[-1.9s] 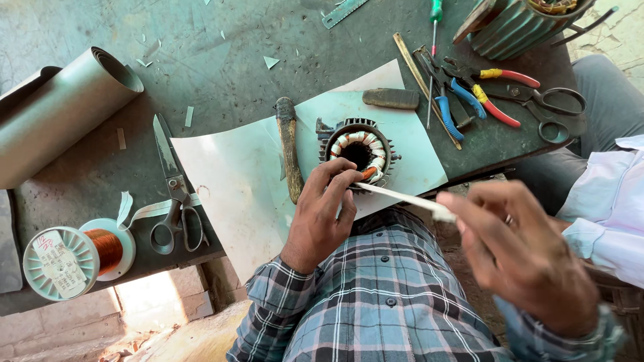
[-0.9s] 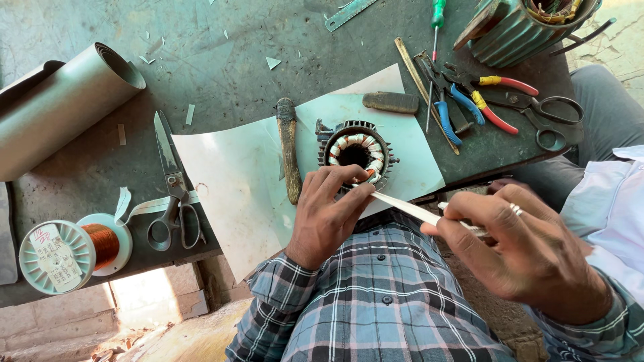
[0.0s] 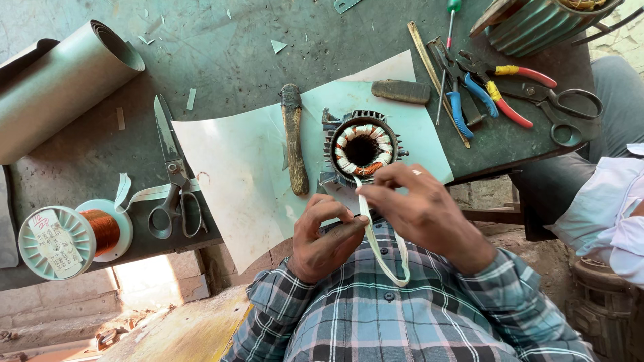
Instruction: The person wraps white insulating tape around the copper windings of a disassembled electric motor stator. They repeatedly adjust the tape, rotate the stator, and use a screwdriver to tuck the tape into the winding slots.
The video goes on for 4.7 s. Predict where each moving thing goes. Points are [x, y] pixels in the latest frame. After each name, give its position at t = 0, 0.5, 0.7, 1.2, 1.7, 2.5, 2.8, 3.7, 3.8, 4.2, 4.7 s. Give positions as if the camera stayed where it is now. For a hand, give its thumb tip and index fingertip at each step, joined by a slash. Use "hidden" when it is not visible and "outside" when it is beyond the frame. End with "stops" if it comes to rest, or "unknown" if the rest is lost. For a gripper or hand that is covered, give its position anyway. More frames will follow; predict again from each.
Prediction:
long white insulating tape strip: [376, 247] [374, 240] [375, 237] [375, 231] [367, 216] [333, 192] [318, 190] [312, 190] [330, 204] [352, 211] [352, 212]
left hand: [366, 225]/[365, 221] [364, 221]/[357, 225] [366, 224]/[358, 231] [370, 223]/[365, 228] [368, 218]/[362, 221] [320, 211]/[316, 203] [313, 204]/[309, 194] [323, 208]/[327, 202] [323, 221]/[328, 218] [351, 240]/[351, 241] [353, 245]/[354, 243]
right hand: [375, 205]/[365, 190] [375, 201]/[370, 192] [368, 204]/[366, 195] [368, 207]/[371, 197] [375, 200]/[366, 189] [356, 203]/[352, 194] [350, 203]/[342, 194] [342, 197]/[339, 192] [348, 198]/[346, 192] [368, 205]/[357, 198] [362, 212]/[349, 205]

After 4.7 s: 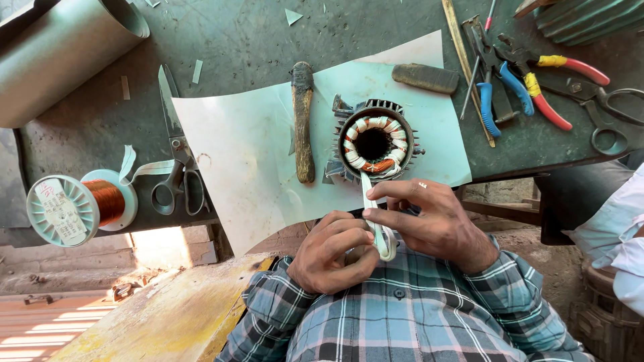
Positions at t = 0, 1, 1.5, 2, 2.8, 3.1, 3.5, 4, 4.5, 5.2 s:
small finned motor stator with taped windings: [374, 142] [374, 142] [374, 142] [374, 142] [376, 147] [381, 146] [376, 149] [375, 159] [363, 161] [367, 163]
long white insulating tape strip: [373, 216] [373, 219] [381, 218] [382, 195] [387, 182] [396, 186] [387, 180] [436, 204] [511, 174] [429, 172]
left hand: [371, 251]/[373, 253] [369, 253]/[372, 255] [370, 247]/[373, 241] [377, 187]/[376, 176] [374, 184]/[368, 176] [373, 181]/[371, 174] [380, 174]/[375, 163] [380, 178]/[375, 171] [372, 173]/[369, 172] [370, 178]/[371, 171]
right hand: [385, 217]/[372, 210] [384, 214]/[372, 210] [393, 212]/[383, 211] [396, 184]/[396, 179] [393, 167]/[397, 153] [402, 174]/[404, 164] [388, 165]/[385, 142] [425, 247]/[438, 223] [558, 235]/[585, 188] [431, 133]/[435, 126]

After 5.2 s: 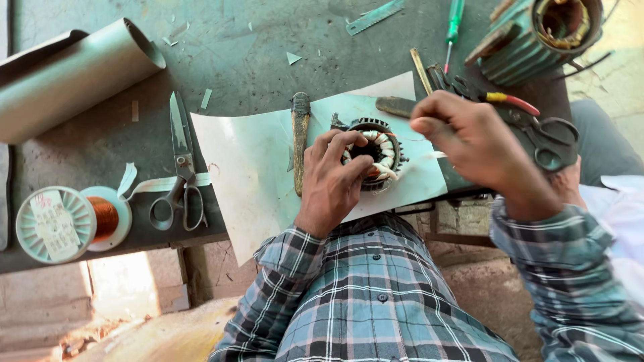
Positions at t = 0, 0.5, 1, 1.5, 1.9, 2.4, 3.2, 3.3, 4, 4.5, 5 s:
long white insulating tape strip: [418, 161] [389, 151] [389, 152] [385, 157] [386, 162] [390, 156] [391, 141] [386, 157] [378, 159] [381, 165] [371, 162]
thin copper wire threading needle: hidden hidden hidden hidden hidden hidden [405, 191] [425, 221] hidden hidden hidden
left hand: [370, 172]/[371, 165] [368, 163]/[372, 155] [362, 158]/[368, 152] [368, 164]/[367, 155] [364, 160]/[369, 150] [370, 159]/[371, 151] [374, 164]/[368, 160] [376, 163]/[369, 160] [379, 163]/[377, 156] [379, 169]/[374, 161] [365, 168]/[368, 154]
right hand: [418, 128]/[420, 127] [379, 160]/[380, 146] [415, 136]/[416, 130] [390, 146]/[390, 138] [381, 144]/[383, 141] [379, 160]/[380, 141] [480, 239]/[473, 226] [481, 240]/[473, 224] [378, 187]/[384, 170] [370, 179]/[376, 171] [372, 165]/[378, 160]

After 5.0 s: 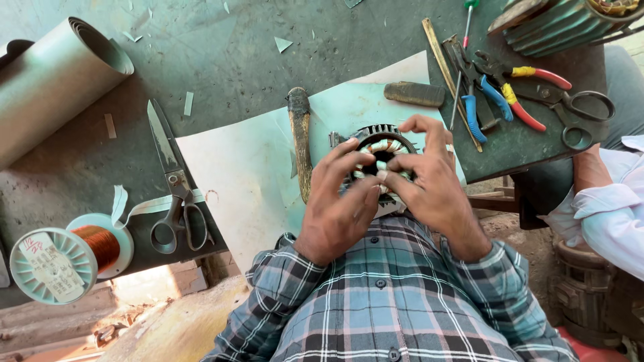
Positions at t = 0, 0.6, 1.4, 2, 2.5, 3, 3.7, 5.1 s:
small finned motor stator with taped windings: [382, 164] [381, 168] [380, 177] [384, 184] [385, 174] stops
long white insulating tape strip: [382, 179] [403, 206] [374, 258] [376, 317] [381, 284] [384, 257] [381, 265] [414, 235]
left hand: [377, 192]/[380, 177] [388, 200]/[386, 195] [382, 201]/[378, 196] [397, 212]/[384, 207] [365, 257]/[363, 243] [382, 265]/[395, 268] [386, 307]/[404, 327] [419, 308]/[385, 282]
right hand: [382, 179]/[388, 171] [383, 174]/[395, 165] [390, 280]/[384, 283] [400, 300]/[397, 312] [374, 328]/[382, 324] [413, 308]/[415, 286] [395, 237]/[383, 237] [424, 237]/[417, 253]

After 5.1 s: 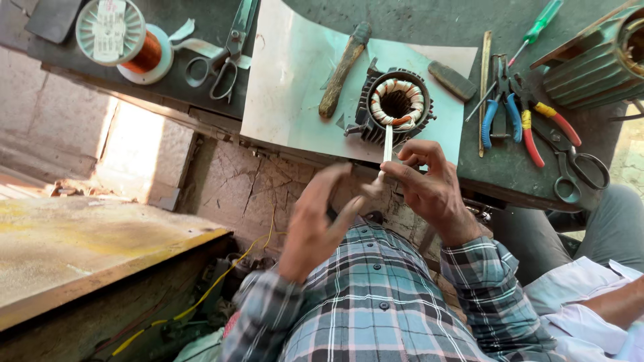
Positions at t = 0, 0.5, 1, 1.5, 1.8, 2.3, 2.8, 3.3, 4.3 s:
long white insulating tape strip: [387, 153] [381, 155] [370, 167] [372, 163] [376, 163] [381, 157] stops
left hand: [360, 204]/[344, 171] [379, 192]/[373, 182] [358, 189]/[362, 194] [356, 184]/[361, 194] [355, 182]/[364, 195] [365, 177]/[372, 190] [379, 154]/[380, 164] [377, 161]/[374, 164] [375, 162]/[371, 170]
right hand: [394, 168]/[383, 164] [390, 176]/[380, 166] [383, 167]/[386, 155] [373, 169]/[372, 164] [385, 168]/[381, 164] [377, 170]/[382, 169] [381, 181]/[392, 192] [378, 178]/[395, 177] [382, 161]/[386, 155]

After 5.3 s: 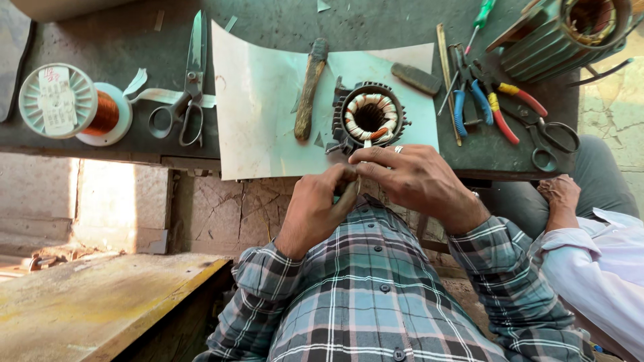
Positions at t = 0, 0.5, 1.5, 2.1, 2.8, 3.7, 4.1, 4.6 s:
small finned motor stator with taped windings: [370, 118] [370, 118] [370, 118] [377, 113] [365, 112] [347, 91] [346, 101] [345, 108]
long white insulating tape strip: [366, 147] [368, 146] [384, 170] [374, 173] [360, 169] [389, 184] [401, 211] [368, 236]
thin copper wire threading needle: [359, 184] [361, 178] hidden hidden hidden hidden [406, 257] hidden
left hand: [357, 185]/[354, 178] [358, 181]/[359, 178] [379, 176]/[376, 168] [384, 140]/[374, 138] [361, 158]/[368, 138] [364, 162]/[368, 154] [360, 167]/[363, 158] [351, 166]/[365, 159]
right hand: [377, 177]/[357, 168] [366, 178]/[363, 167] [374, 160]/[375, 147] [388, 167]/[379, 158] [373, 182]/[368, 172] [406, 240]/[428, 224] [447, 327]/[439, 293] [401, 343]/[382, 326]

